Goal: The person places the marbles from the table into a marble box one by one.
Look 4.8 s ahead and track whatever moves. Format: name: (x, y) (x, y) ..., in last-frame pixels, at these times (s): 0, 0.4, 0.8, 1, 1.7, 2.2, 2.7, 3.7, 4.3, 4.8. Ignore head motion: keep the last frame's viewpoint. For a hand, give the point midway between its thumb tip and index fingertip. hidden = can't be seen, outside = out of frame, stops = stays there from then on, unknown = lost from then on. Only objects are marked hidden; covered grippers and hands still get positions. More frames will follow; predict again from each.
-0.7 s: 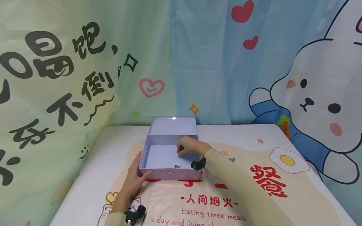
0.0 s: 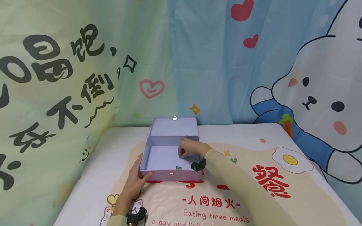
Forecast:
light green glass marble: (180, 158) (180, 158) (173, 168) stops
right hand: (185, 156) (184, 154) (185, 150) (190, 146) (222, 147) (236, 153) (238, 157) stops

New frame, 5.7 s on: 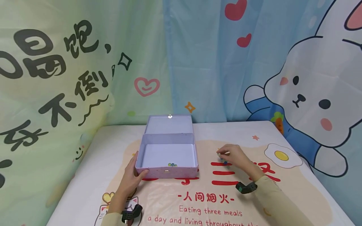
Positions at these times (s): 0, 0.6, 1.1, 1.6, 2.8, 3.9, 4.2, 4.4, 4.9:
teal green glass marble: (218, 153) (207, 152) (200, 151) (193, 146) (175, 144) (170, 144) (170, 145) (171, 147) (173, 151)
right hand: (221, 153) (210, 151) (204, 150) (197, 147) (181, 144) (176, 145) (176, 146) (177, 148) (180, 152)

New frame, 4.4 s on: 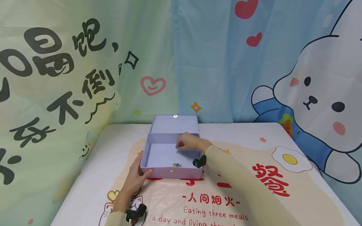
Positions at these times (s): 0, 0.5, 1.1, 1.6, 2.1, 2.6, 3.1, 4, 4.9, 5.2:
teal green glass marble: (178, 149) (180, 153) (179, 154) (172, 163) stops
right hand: (182, 148) (185, 152) (184, 152) (184, 145) (203, 138) (226, 147) (235, 159) (235, 168) stops

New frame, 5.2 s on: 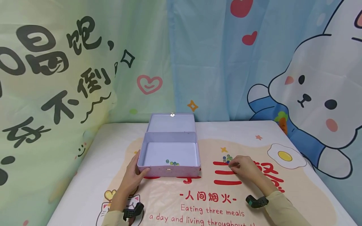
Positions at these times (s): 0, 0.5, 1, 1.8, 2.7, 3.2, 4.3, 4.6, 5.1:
gray-blue glass marble: (230, 166) (228, 164) (224, 162) (218, 160) (214, 157) (210, 155) (199, 151) (195, 149) (187, 146)
right hand: (232, 166) (231, 164) (226, 163) (221, 160) (217, 157) (213, 156) (202, 152) (198, 150) (192, 148)

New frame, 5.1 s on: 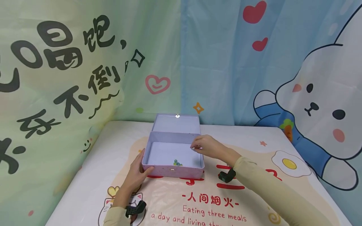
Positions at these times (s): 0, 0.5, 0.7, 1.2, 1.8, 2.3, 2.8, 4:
gray-blue glass marble: (192, 148) (187, 145) (185, 145) (182, 140) (179, 139) (176, 142) (177, 144) (178, 149)
right hand: (197, 149) (191, 147) (190, 146) (187, 142) (184, 140) (181, 142) (181, 144) (182, 149)

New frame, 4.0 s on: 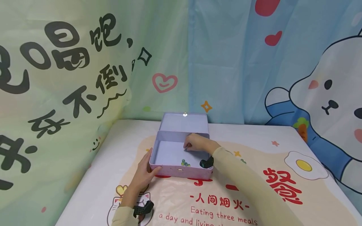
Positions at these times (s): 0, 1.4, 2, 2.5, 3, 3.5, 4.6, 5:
gray-blue glass marble: (186, 149) (181, 160) stops
right hand: (190, 148) (231, 146) (244, 155) (246, 160) (246, 161) (246, 161) (245, 162) (242, 162)

